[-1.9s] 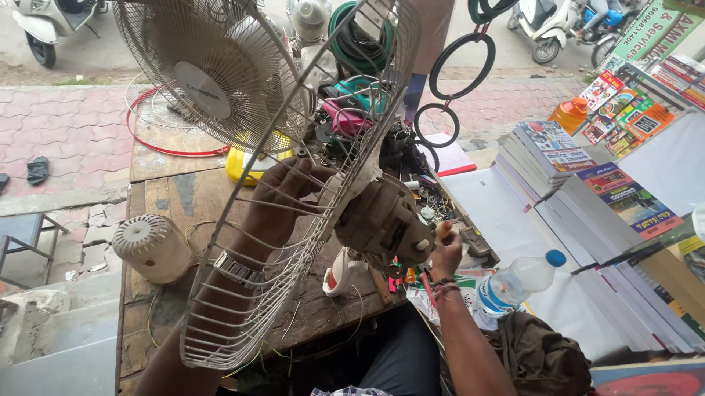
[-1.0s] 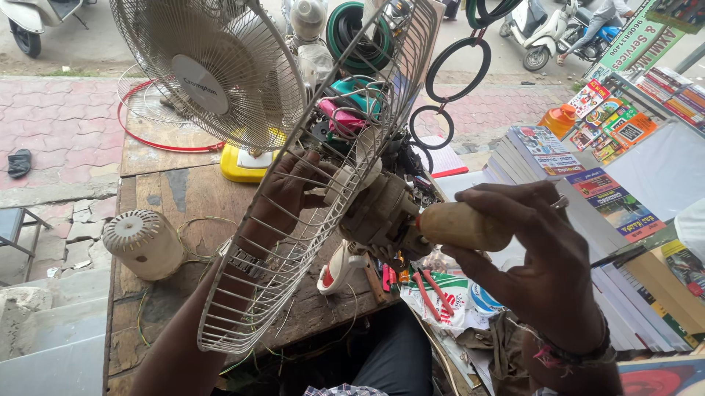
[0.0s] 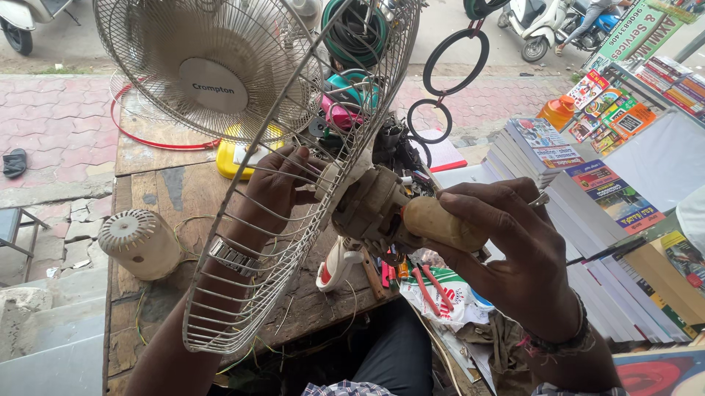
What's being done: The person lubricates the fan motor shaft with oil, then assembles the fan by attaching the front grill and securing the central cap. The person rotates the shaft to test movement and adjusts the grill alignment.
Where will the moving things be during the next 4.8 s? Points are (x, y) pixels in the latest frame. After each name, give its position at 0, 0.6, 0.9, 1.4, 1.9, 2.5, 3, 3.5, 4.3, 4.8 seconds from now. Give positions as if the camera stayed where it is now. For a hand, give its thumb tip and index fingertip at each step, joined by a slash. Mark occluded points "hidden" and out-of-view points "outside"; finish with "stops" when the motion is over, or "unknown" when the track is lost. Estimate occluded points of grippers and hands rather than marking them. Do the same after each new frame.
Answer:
white fan body with wire grill and motor: (350, 199) (349, 199) (347, 194) (361, 168) (360, 152) (344, 165) (336, 180) (338, 182) (343, 185) (344, 187)
small oil bottle with red cap: (443, 222) (445, 224) (466, 215) (514, 199) (445, 222) (420, 241) stops
left hand: (300, 149)/(318, 165) (299, 148)/(316, 165) (295, 144)/(310, 159) (294, 152)/(308, 159) (297, 140)/(307, 155) (279, 158)/(296, 160) (273, 169)/(278, 179) (267, 167)/(276, 182) (269, 181)/(269, 179) (277, 185)/(274, 189)
right hand: (429, 246)/(448, 196) (430, 246)/(448, 200) (452, 237)/(502, 190) (526, 216)/(525, 209) (430, 221)/(450, 205) (415, 188)/(424, 143) (391, 203)/(392, 161) (394, 205)/(395, 165) stops

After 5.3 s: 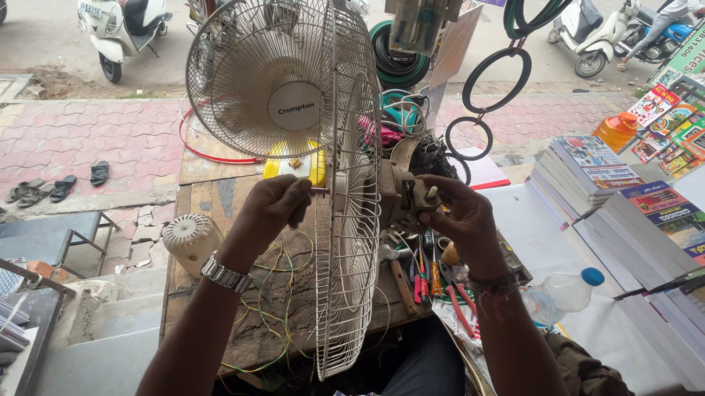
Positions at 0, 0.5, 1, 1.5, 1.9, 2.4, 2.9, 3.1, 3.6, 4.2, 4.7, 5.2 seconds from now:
left hand: (307, 184)/(305, 207) (307, 184)/(307, 200) (302, 181)/(294, 209) (297, 180)/(299, 209) (300, 197)/(300, 199) (296, 200)/(301, 198) (305, 201)/(306, 195) (306, 190)/(311, 200) (306, 191)/(310, 199) (310, 184)/(305, 212) stops

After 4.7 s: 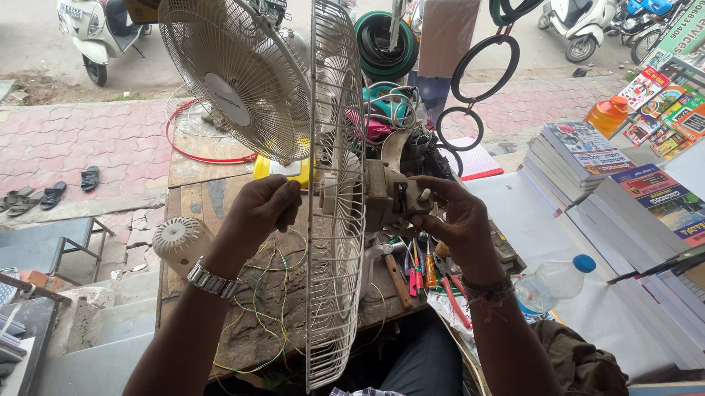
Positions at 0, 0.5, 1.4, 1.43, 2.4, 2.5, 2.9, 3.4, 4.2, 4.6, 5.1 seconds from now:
white fan body with wire grill and motor: (366, 196) (365, 194) (364, 195) (363, 196) (326, 210) (321, 215) (283, 261) (295, 265) (294, 270) (302, 275) (302, 275)
white vented motor cover: (183, 244) (183, 244) (183, 244) (183, 244) (183, 244) (183, 244) (183, 244) (183, 244) (183, 244) (179, 235) (235, 225)
left hand: (294, 183)/(298, 205) (296, 184)/(296, 206) (235, 277)/(252, 223) (251, 308)/(259, 233) (239, 373)/(218, 356) (203, 372)/(173, 351) (153, 324)/(139, 326) (198, 300)/(201, 309) (196, 280)/(160, 268) (205, 228)/(149, 200) (232, 254)/(203, 184)
right hand: (413, 219)/(416, 180) (413, 219)/(417, 178) (414, 221)/(420, 182) (413, 222)/(421, 182) (334, 274)/(343, 254) (329, 274)/(337, 249) (354, 306)/(355, 272) (358, 291)/(355, 262) (358, 288)/(362, 262) (334, 355)/(331, 324) (336, 359)/(330, 329)

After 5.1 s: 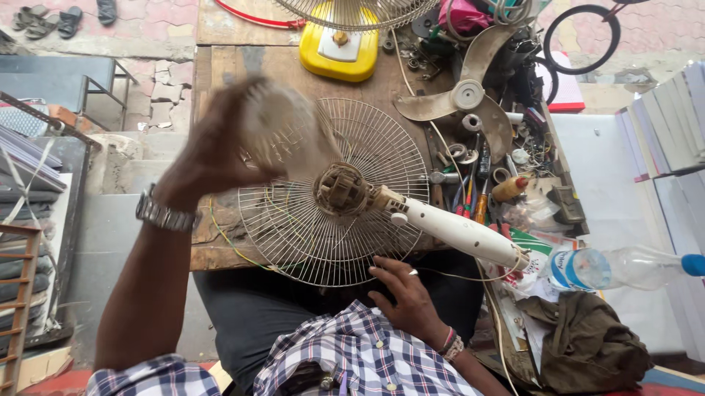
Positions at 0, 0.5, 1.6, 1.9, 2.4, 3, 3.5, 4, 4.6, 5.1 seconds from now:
white fan body with wire grill and motor: (343, 191) (343, 191) (343, 191) (343, 191) (343, 191) (343, 191) (343, 191) (343, 191) (353, 201) (354, 202)
white vented motor cover: (284, 128) (331, 200) (349, 195) (350, 187) (355, 186) (353, 192) (346, 194) (345, 193) (359, 195) (360, 197)
left hand: (285, 176)/(261, 79) (315, 245)/(342, 161) (344, 212)/(332, 158) (345, 195)/(339, 156) (349, 219)/(339, 152) (335, 216)/(331, 160) (328, 207)/(338, 167) (326, 201)/(332, 158) (376, 198)/(356, 147) (380, 197)/(369, 167)
right hand: (372, 297)/(373, 269) (375, 301)/(377, 271) (364, 233)/(386, 168) (363, 225)/(380, 174) (363, 224)/(382, 176) (364, 236)/(382, 176) (342, 229)/(342, 171) (329, 221)/(328, 168) (399, 233)/(408, 193) (400, 240)/(407, 201)

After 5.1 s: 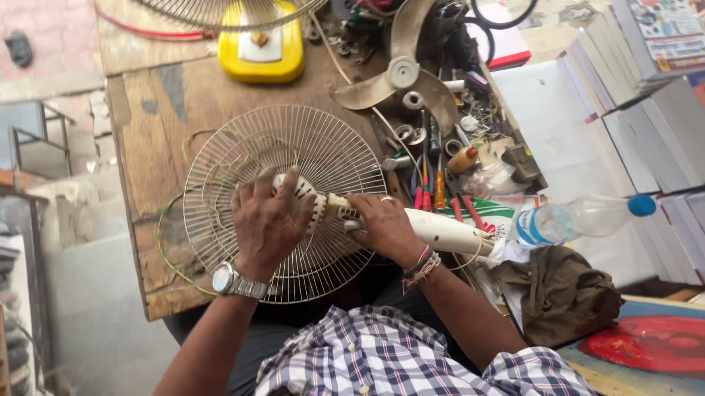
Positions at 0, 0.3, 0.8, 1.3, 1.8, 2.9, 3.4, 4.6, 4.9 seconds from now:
small white knob: hidden hidden hidden hidden (319, 258) (245, 200) (244, 202) (248, 191) (247, 201)
left hand: (312, 197)/(294, 168) (289, 207)/(264, 172) (193, 264)/(152, 253) (252, 270)/(231, 253) (297, 276)/(303, 259) (240, 199)/(237, 197) (240, 195)/(241, 193) (248, 184)/(241, 208) (246, 197)/(251, 195)
right hand: (350, 233)/(349, 193) (381, 241)/(382, 200) (411, 174)/(415, 165) (385, 137)/(387, 139) (337, 266)/(336, 258) (324, 318)/(313, 286) (324, 318)/(313, 285) (324, 313)/(313, 281) (324, 311)/(316, 280)

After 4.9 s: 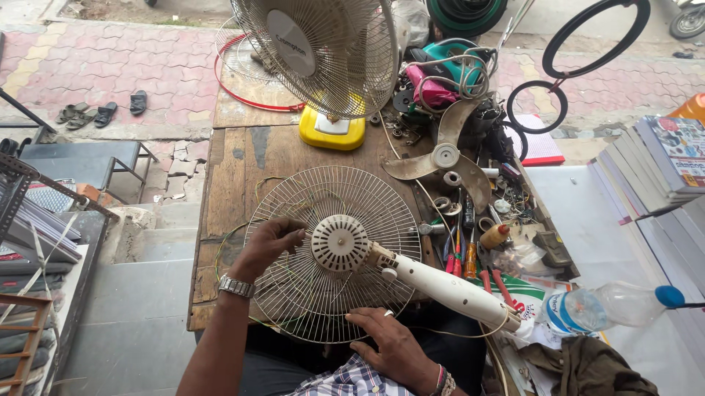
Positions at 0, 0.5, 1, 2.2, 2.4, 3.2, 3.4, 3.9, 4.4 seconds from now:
left hand: (307, 229)/(310, 229) (307, 226)/(311, 232) (306, 225)/(306, 236) (313, 219)/(304, 245) (308, 222)/(314, 232) (310, 216)/(305, 241) (315, 229)/(314, 238) (315, 224)/(308, 245) (315, 224)/(308, 246)
right hand: (352, 349)/(350, 317) (354, 351)/(351, 318) (354, 351)/(352, 319) (355, 354)/(351, 322) (358, 353)/(355, 322) (360, 355)/(355, 328) (360, 355)/(356, 329) (358, 357)/(355, 333) (358, 359)/(354, 337)

